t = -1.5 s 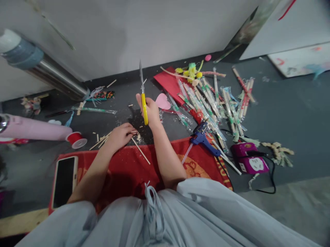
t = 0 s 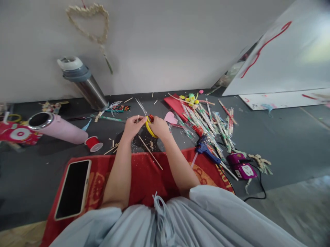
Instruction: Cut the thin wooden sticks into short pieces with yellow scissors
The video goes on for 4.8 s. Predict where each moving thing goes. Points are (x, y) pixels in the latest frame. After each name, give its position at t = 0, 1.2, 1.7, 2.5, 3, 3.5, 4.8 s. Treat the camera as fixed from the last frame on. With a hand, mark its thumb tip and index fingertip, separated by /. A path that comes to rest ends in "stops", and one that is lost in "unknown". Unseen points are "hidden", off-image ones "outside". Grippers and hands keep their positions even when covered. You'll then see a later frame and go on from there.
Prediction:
scissors with yellow and red handles: (146, 119) (141, 116) (140, 116) (141, 116) (137, 115) stops
thin wooden stick: (138, 120) (139, 139) stops
left hand: (147, 118)/(146, 120) (137, 118)/(137, 121) (136, 119)/(136, 121) (136, 119)/(136, 120) (132, 117)/(133, 119) stops
right hand: (146, 120)/(152, 122) (158, 107)/(157, 111) (190, 92)/(190, 92) unknown

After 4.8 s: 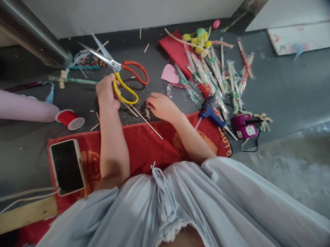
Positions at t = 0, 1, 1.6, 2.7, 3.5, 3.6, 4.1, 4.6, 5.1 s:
scissors with yellow and red handles: (119, 70) (118, 69) (123, 68) (158, 61) (131, 83) (130, 83) (134, 78) (143, 71) (168, 54)
thin wooden stick: (129, 108) (130, 110) (129, 105) (130, 101) (127, 96) (126, 95) (124, 87) (126, 79) (136, 102)
left hand: (110, 76)/(114, 80) (110, 76)/(114, 79) (116, 74)/(118, 79) (108, 75)/(115, 67) (89, 71)/(101, 66) (89, 71)/(101, 66) (107, 75)/(111, 68) (122, 70)/(125, 76) (142, 101)/(143, 100)
right hand: (150, 104)/(148, 107) (162, 99)/(158, 101) (139, 87)/(137, 69) (144, 77)/(147, 71) (125, 100)/(129, 93) (124, 101)/(129, 94) (127, 97)/(131, 89) (131, 84)/(136, 82) (152, 61)/(154, 68)

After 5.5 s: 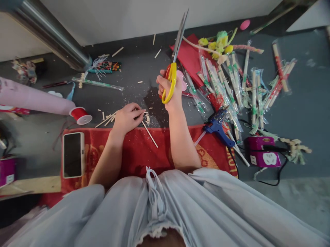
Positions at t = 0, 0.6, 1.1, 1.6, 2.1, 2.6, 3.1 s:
scissors with yellow and red handles: (174, 62) (173, 62) (171, 62) (167, 65) (163, 67) (156, 71) (144, 78)
thin wooden stick: (139, 113) (140, 115) (141, 114) (139, 115) (138, 113) (132, 110) (115, 104)
left hand: (144, 114)/(146, 114) (144, 113)/(144, 113) (144, 113)/(144, 113) (143, 112)/(144, 111) (141, 111)/(143, 110) (135, 107)/(138, 106) (119, 99)/(123, 99)

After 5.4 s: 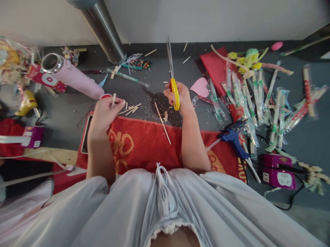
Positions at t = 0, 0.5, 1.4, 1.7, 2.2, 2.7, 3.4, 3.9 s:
thin wooden stick: (113, 101) (163, 105) (160, 108) (159, 108) (160, 107) (159, 109) (161, 113) (163, 113)
left hand: (124, 103)/(124, 105) (165, 108)/(164, 110) (162, 109)/(162, 112) (162, 110)/(161, 111) (162, 110)/(161, 112) (163, 116)/(159, 115) (165, 119)/(163, 119) (165, 119)/(162, 120)

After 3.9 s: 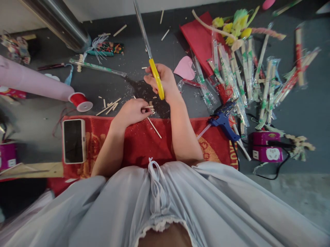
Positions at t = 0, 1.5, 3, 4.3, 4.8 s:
thin wooden stick: (146, 107) (148, 110) (121, 89) (142, 103) (142, 103)
left hand: (150, 113)/(147, 114) (151, 113)/(154, 110) (128, 93)/(128, 89) (144, 102)/(145, 101) (144, 102)/(144, 102)

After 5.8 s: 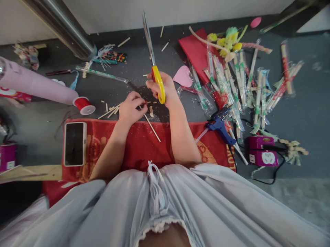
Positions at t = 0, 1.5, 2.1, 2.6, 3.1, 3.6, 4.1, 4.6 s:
scissors with yellow and red handles: (154, 64) (133, 84) (134, 84) (134, 82) (157, 67) (147, 71) (143, 71) (142, 73)
thin wooden stick: (143, 105) (109, 73) (111, 72) (111, 71) (133, 45) (120, 49) (114, 53) (118, 57)
left hand: (145, 105)/(145, 104) (115, 69)/(113, 75) (117, 69)/(113, 75) (114, 70)/(113, 72) (165, 101)/(154, 72) (158, 108)/(146, 70) (156, 111)/(142, 68) (127, 75)/(129, 73)
right hand: (143, 78)/(149, 78) (125, 97)/(135, 92) (128, 94)/(137, 92) (128, 91)/(140, 94) (148, 69)/(151, 86) (136, 74)/(143, 84) (133, 78)/(142, 81) (135, 79)/(145, 80)

